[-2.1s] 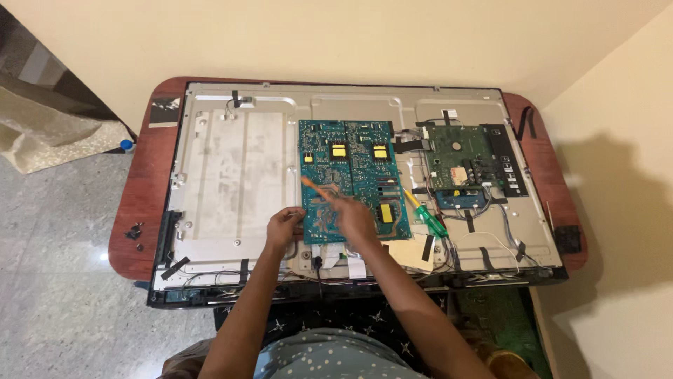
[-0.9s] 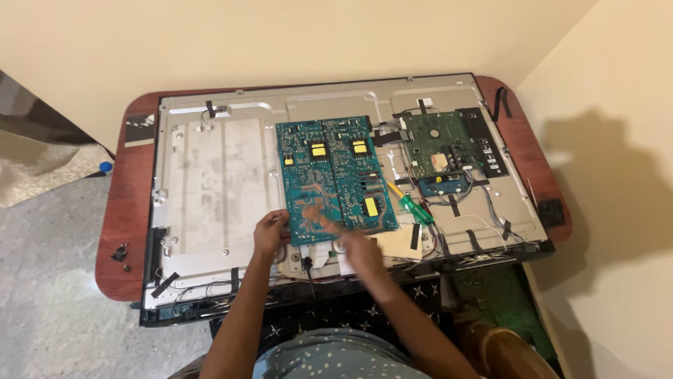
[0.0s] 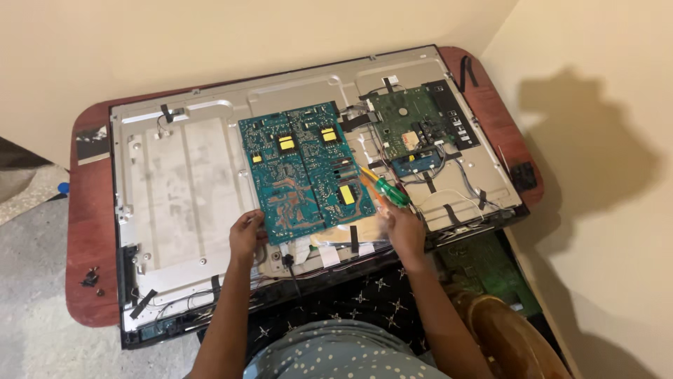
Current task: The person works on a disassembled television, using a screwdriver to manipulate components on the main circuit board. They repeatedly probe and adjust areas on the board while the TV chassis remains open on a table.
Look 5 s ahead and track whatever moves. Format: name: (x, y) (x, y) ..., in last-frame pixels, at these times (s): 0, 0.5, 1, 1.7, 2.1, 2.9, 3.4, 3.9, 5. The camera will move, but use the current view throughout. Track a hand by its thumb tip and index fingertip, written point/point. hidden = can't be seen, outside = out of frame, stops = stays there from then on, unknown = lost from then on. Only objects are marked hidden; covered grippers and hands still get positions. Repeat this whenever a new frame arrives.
teal circuit board: (304, 172) (305, 170) (302, 170) (305, 166) (306, 146) (302, 168) (297, 173) (298, 168) (309, 169)
orange toothbrush: (376, 197) (313, 230) (416, 159) (412, 183) stops
short dark cable with white connectors: hidden hidden hidden hidden hidden hidden hidden (435, 216) (383, 222)
left hand: (261, 215)/(262, 214) (262, 214)/(262, 211) (263, 214)/(259, 210) (264, 205)/(271, 201) (253, 193)/(266, 189) (258, 206)/(268, 204) (261, 215)/(265, 217) (262, 217)/(258, 213) (293, 256)/(263, 225)
right hand: (388, 216)/(384, 199) (331, 238)/(318, 229) (422, 184)/(420, 161) (368, 185)/(366, 169) (369, 171)/(373, 146) (362, 189)/(369, 167) (388, 188)/(386, 178) (441, 219)/(439, 209) (385, 216)/(385, 202)

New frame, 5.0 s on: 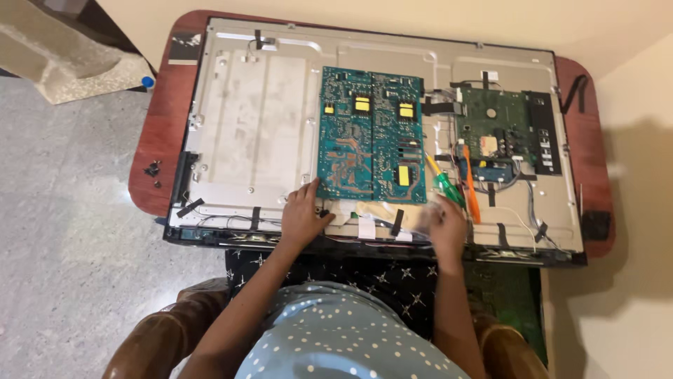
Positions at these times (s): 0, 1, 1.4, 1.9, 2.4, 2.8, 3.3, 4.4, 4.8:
teal circuit board: (372, 134) (372, 134) (372, 134) (372, 134) (372, 134) (372, 134) (371, 147) stops
left hand: (332, 216)/(314, 178) (319, 172)/(320, 167) (316, 177)/(318, 171) (315, 179)/(316, 173) (315, 182)/(316, 177) (316, 183)/(317, 178) (323, 177)/(313, 166) (326, 181)/(327, 179) (325, 181)/(326, 179)
right hand: (433, 209)/(437, 195) (479, 223)/(484, 218) (477, 211)/(484, 209) (464, 208)/(469, 206) (460, 197)/(467, 193) (473, 183)/(478, 178) (390, 180)/(378, 163) (366, 172)/(360, 166) (367, 176)/(359, 166)

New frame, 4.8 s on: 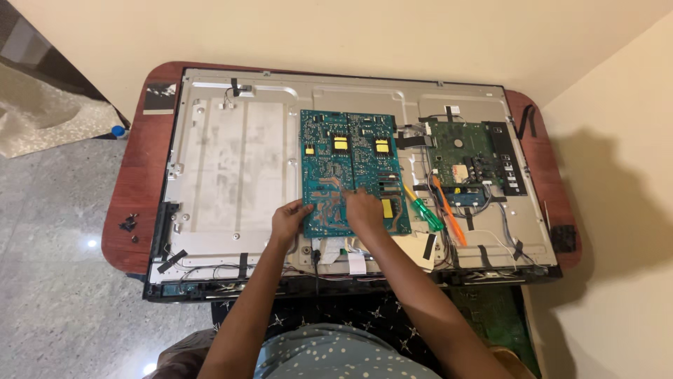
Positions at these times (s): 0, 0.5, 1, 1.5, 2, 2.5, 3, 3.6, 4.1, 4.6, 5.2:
short dark cable with white connectors: hidden hidden (406, 186) (407, 192) (395, 199) hidden hidden hidden hidden hidden hidden
right hand: (352, 199)/(343, 190) (356, 210)/(347, 197) (410, 186)/(405, 179) (419, 197)/(403, 189) (395, 213)/(395, 192) (415, 239)/(405, 221) (395, 238)/(403, 220) (385, 213)/(373, 196) (372, 210)/(359, 190) (368, 203)/(355, 188) (362, 198)/(350, 183)

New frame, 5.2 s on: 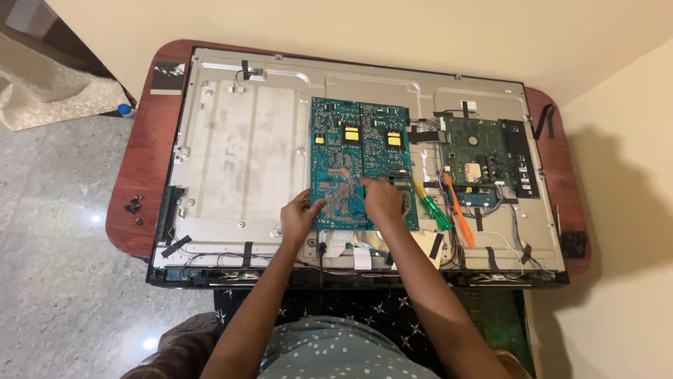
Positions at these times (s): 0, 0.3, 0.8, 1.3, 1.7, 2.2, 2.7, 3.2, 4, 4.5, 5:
right hand: (373, 194)/(360, 178) (370, 187)/(358, 178) (364, 182)/(359, 171) (363, 178)/(358, 173) (364, 185)/(361, 176) stops

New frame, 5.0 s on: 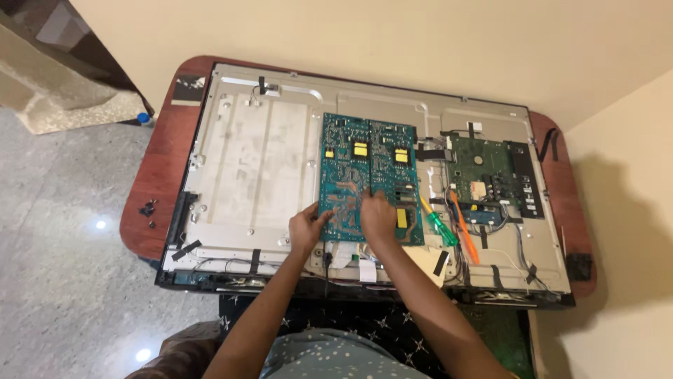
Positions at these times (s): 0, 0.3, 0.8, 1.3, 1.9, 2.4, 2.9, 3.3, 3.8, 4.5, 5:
short dark cable with white connectors: hidden hidden hidden hidden (364, 175) (354, 186) (354, 194) hidden hidden hidden hidden
right hand: (368, 196)/(368, 187) (367, 194)/(368, 186) (366, 196)/(366, 188) (367, 192)/(368, 185) (358, 176)/(357, 167) (359, 189)/(357, 186) (358, 198)/(351, 185) (347, 193)/(340, 185) (349, 197)/(338, 186) stops

